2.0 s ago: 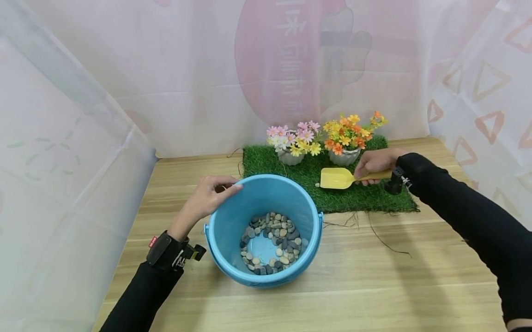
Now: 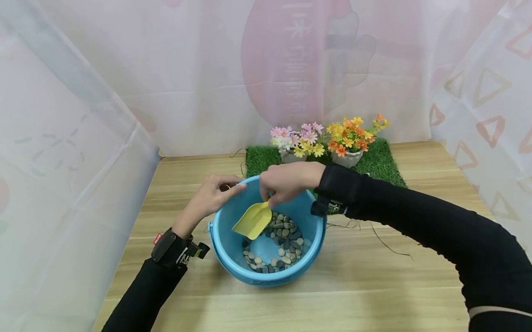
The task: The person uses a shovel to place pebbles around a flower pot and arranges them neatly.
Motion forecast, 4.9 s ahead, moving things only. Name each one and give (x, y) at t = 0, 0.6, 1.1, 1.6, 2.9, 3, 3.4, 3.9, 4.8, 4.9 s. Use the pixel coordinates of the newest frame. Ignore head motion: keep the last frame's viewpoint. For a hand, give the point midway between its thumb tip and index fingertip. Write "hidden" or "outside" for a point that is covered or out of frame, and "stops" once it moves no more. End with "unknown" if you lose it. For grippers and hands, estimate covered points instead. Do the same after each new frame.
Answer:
yellow toy shovel: (263, 211) (263, 219) (270, 225) (276, 229) (273, 236) (272, 235) (271, 233) (271, 229) (275, 215) (277, 211)
pair of pebbles, dark gray and white: hidden hidden hidden hidden (267, 268) (267, 268) (263, 267) (257, 266) (250, 242) (249, 236)
right hand: (265, 208) (260, 215) (259, 216) (268, 219) (272, 227) (271, 226) (272, 224) (272, 221) (280, 208) (282, 205)

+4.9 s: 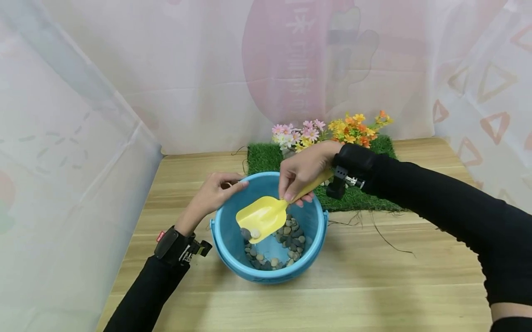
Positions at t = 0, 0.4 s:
yellow toy shovel: (278, 208) (287, 195)
pair of pebbles, dark gray and white: (250, 233) (253, 209)
right hand: (283, 202) (292, 193)

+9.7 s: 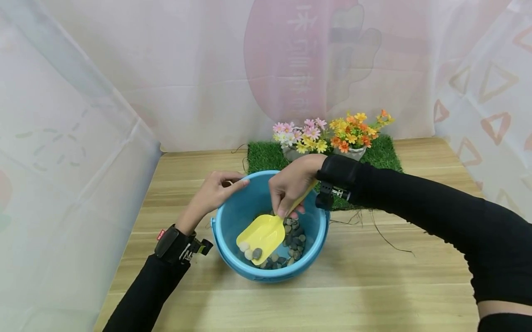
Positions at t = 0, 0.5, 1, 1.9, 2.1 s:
yellow toy shovel: (274, 223) (281, 218) (290, 213) (315, 182) (323, 172)
bunch of cream, tan and gray pebbles: (250, 252) (253, 245) (259, 234) (278, 187) (286, 175)
right hand: (278, 217) (286, 212) (297, 208) (322, 182) (328, 177)

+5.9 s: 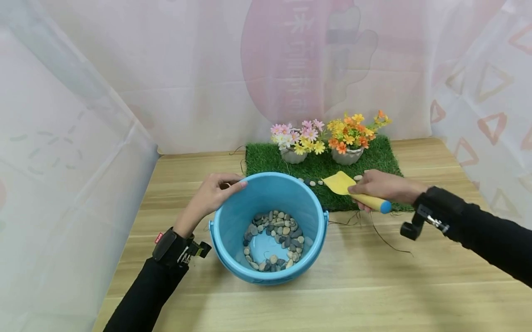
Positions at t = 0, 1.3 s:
yellow toy shovel: (350, 188) (395, 207)
right hand: (346, 198) (390, 215)

